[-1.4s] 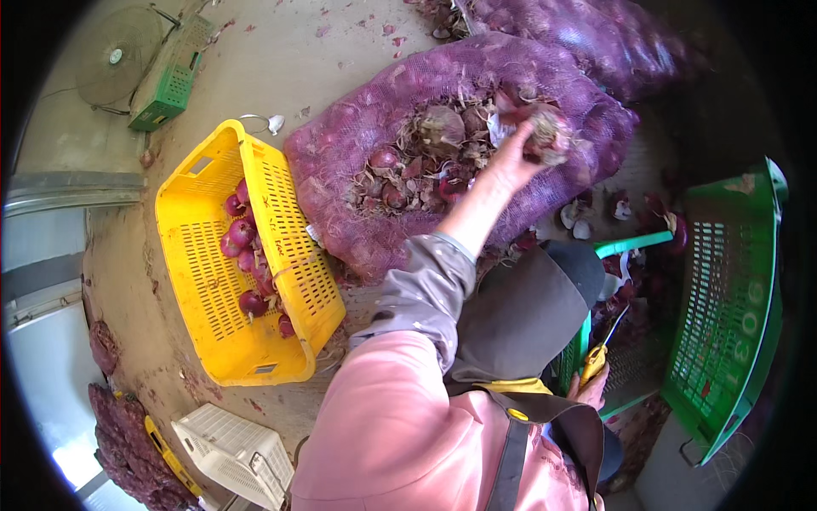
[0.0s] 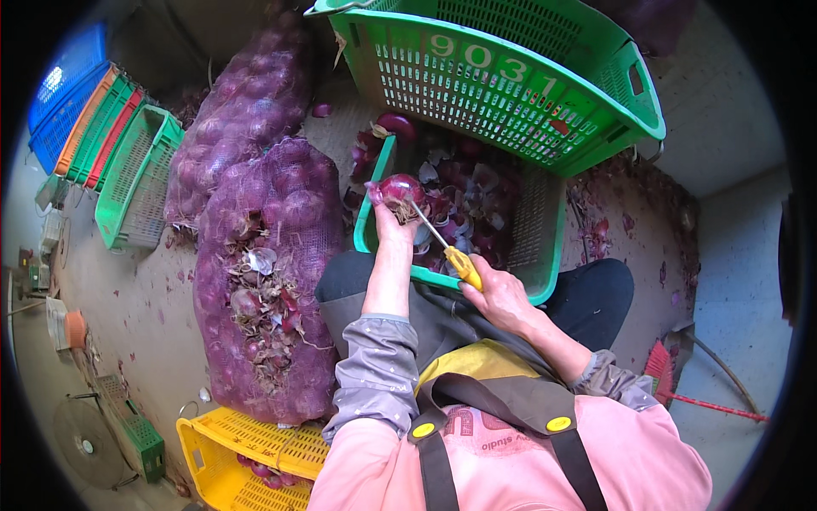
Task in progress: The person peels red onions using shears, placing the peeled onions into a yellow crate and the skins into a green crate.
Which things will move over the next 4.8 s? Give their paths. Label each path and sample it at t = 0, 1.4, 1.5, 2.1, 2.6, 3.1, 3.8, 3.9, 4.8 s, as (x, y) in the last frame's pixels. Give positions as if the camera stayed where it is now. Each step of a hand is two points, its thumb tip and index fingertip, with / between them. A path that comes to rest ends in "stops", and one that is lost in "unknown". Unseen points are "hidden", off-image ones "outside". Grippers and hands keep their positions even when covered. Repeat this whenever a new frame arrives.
yellow air blow gun with metal nozzle: (462, 266) (520, 254) (519, 263) (520, 269) (477, 266) (454, 260) (464, 263) (470, 265) (495, 231)
left hand: (367, 185)/(390, 182) (366, 173)/(395, 174) (373, 170)/(405, 173) (378, 178)/(413, 174) (387, 174)/(401, 172) (382, 180)/(383, 178) (398, 177)/(393, 177) (393, 174)/(391, 175) (371, 172)/(404, 172)
right hand: (464, 288)/(472, 258) (521, 267)/(516, 276) (522, 272)/(520, 285) (527, 275)/(519, 296) (479, 290)/(484, 266) (462, 284)/(472, 247) (470, 285)/(481, 249) (474, 285)/(487, 252) (491, 259)/(494, 239)

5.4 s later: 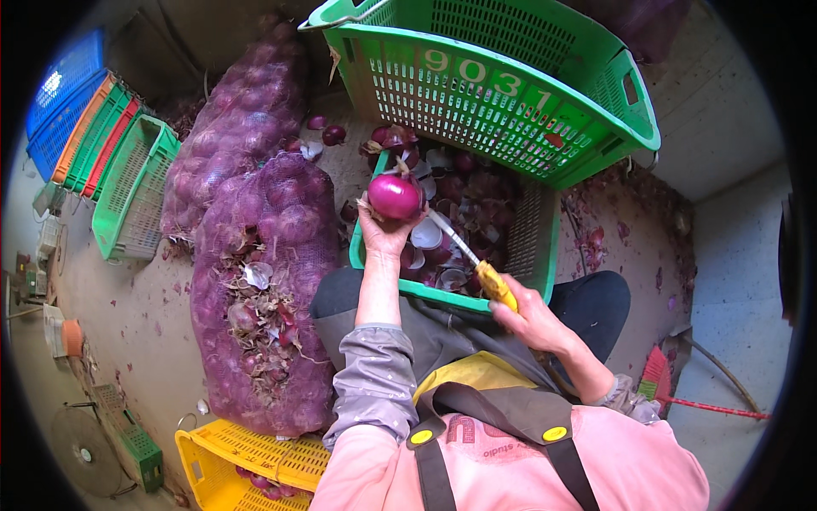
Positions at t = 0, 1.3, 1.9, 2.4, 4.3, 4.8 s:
yellow air blow gun with metal nozzle: (493, 282) hidden (488, 249) (498, 277) (472, 285) (492, 248)
red onion: (394, 198) (459, 249) (212, 422) hidden hidden hidden
large red onion with long stem: (241, 317) (241, 317) (241, 317) (241, 317) (403, 195) (404, 185)
left hand: (360, 192)/(390, 181) (392, 207)/(422, 195) (197, 427)/(201, 417) (246, 488)/(241, 493) (371, 191)/(391, 187) (375, 192)/(378, 186)
right hand: (493, 307)/(492, 287) (445, 282)/(467, 214) (507, 259)/(495, 235) (529, 304)/(523, 277) (474, 307)/(478, 289) (493, 275)/(504, 261)

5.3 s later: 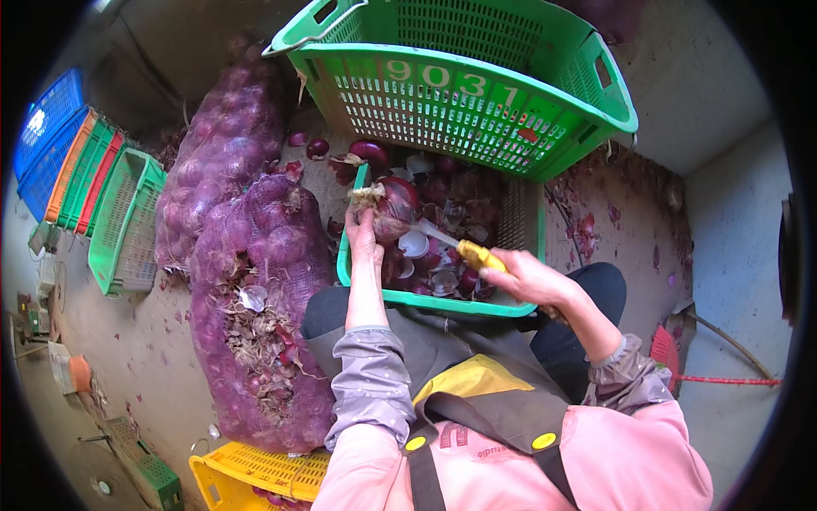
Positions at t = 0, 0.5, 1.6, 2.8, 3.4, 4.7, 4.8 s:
yellow air blow gun with metal nozzle: (476, 255) (473, 264) (489, 232) (531, 290) (472, 303) (457, 321) (457, 321)
large red onion with long stem: (392, 207) (389, 196) (400, 194) (383, 196) (405, 204) (474, 230) (471, 220)
left hand: (369, 203)/(358, 196) (350, 203)/(371, 189) (358, 202)/(379, 190) (353, 210)/(372, 198) (394, 207)/(391, 187) (442, 224)/(441, 215) (419, 219)/(395, 206)
right hand: (483, 276)/(491, 271) (482, 291)/(487, 274) (491, 251)/(500, 246) (537, 296)/(523, 309) (472, 320)/(483, 301) (511, 199)/(478, 203) (496, 201)/(482, 193)

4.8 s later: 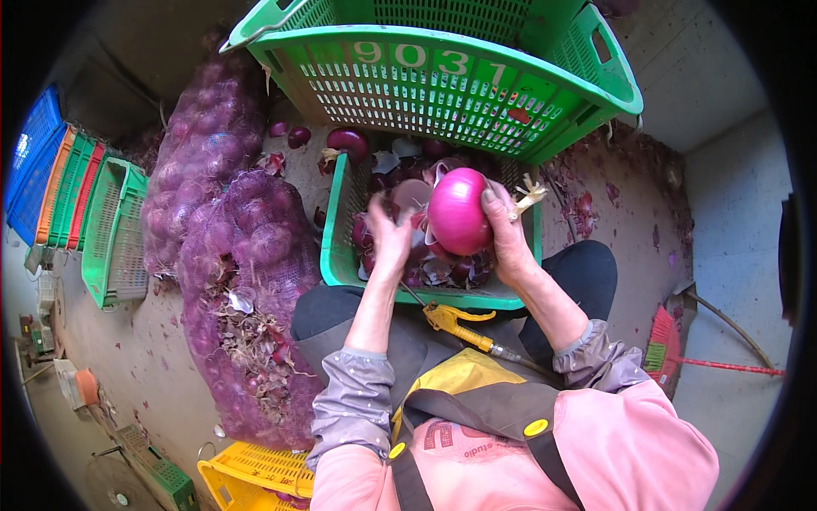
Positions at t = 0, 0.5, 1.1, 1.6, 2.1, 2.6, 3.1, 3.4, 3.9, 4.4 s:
yellow air blow gun with metal nozzle: (449, 319) (449, 319) (449, 319) (449, 319) (450, 319) (483, 268) (454, 286) (440, 282) (439, 281) (455, 278)
large red onion with long stem: (462, 211) (438, 212) (443, 200) (430, 203) (348, 193) (361, 196) (367, 200) stops
left hand: (407, 209)/(382, 195) (434, 235)/(401, 182) (463, 217)/(422, 173) (407, 194)/(417, 187) (303, 206)/(347, 182) (319, 204)/(359, 187) (326, 209)/(358, 195) (328, 209)/(362, 195) stops
right hand: (488, 193)/(474, 181) (444, 254)/(466, 170) (440, 244)/(444, 219) (456, 264)/(461, 238) (475, 343)/(475, 290) (500, 297)/(509, 253) (456, 306)/(461, 285) (444, 303)/(454, 283) (443, 302)/(459, 278) (459, 303)/(474, 276)

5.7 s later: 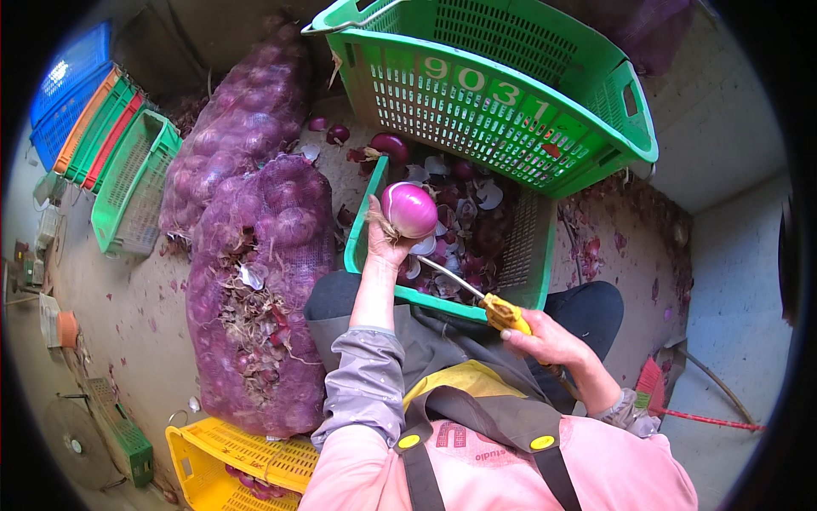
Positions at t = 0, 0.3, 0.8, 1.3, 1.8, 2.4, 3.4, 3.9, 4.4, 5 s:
yellow air blow gun with metal nozzle: (504, 314) (522, 300) (511, 293) (454, 325) (454, 325) (451, 318) (482, 325) (489, 318) (474, 294) (456, 286)
large red onion with long stem: (408, 211) (409, 219) (413, 212) (476, 258) (405, 292) (243, 497) hidden hidden hidden hidden
red onion with short stem: hidden hidden hidden hidden hidden hidden (248, 285) (245, 237) (396, 201) (394, 213)
left hand: (367, 196)/(408, 189) (371, 196)/(408, 189) (384, 199)/(401, 185) (458, 219)/(450, 191) (379, 271)/(408, 253) (223, 502)/(234, 499) (266, 285)/(242, 279) (215, 255)/(236, 231) (358, 196)/(389, 183) (355, 205)/(386, 195)
right hand: (506, 333)/(501, 320) (519, 322)/(517, 324) (502, 313)/(506, 301) (501, 250)/(473, 252) (482, 256)/(466, 238) (485, 334)/(463, 289) (504, 349)/(504, 300) (495, 342)/(508, 304) (472, 313)/(481, 289) (461, 305)/(473, 284)

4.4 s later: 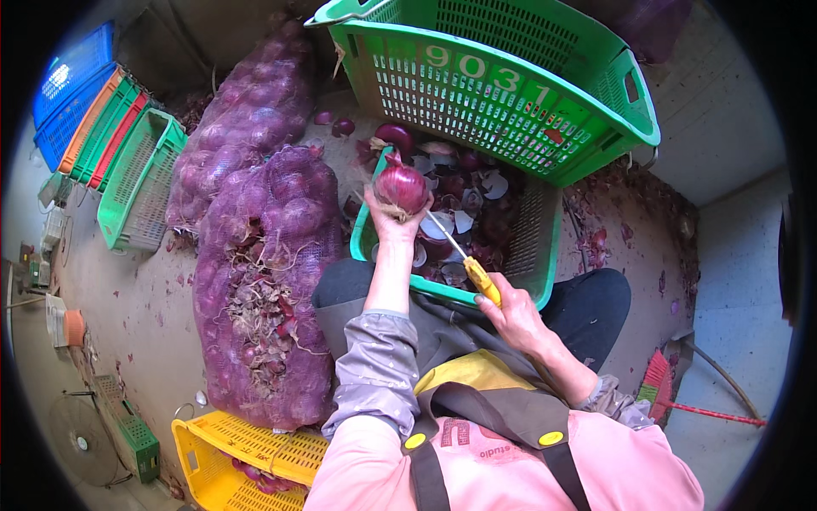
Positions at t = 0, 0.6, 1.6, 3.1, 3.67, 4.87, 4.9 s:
yellow air blow gun with metal nozzle: (480, 278) (462, 272) (484, 270) (504, 304) (461, 332) (475, 283) (473, 280)
red onion with short stem: (401, 189) (399, 202) (408, 197) (406, 194) (446, 227) (275, 492) (280, 490)
left hand: (362, 185)/(393, 172) (360, 194)/(391, 185) (363, 184)/(399, 171) (368, 186)/(398, 169) (423, 197)/(441, 195) (251, 495)/(254, 482) (258, 496)/(261, 484)
right hand: (479, 298)/(487, 274) (467, 292)/(479, 270) (487, 294)/(488, 274) (503, 327)/(500, 305) (494, 253)/(483, 247) (500, 302)/(491, 259) (502, 299)/(491, 256)

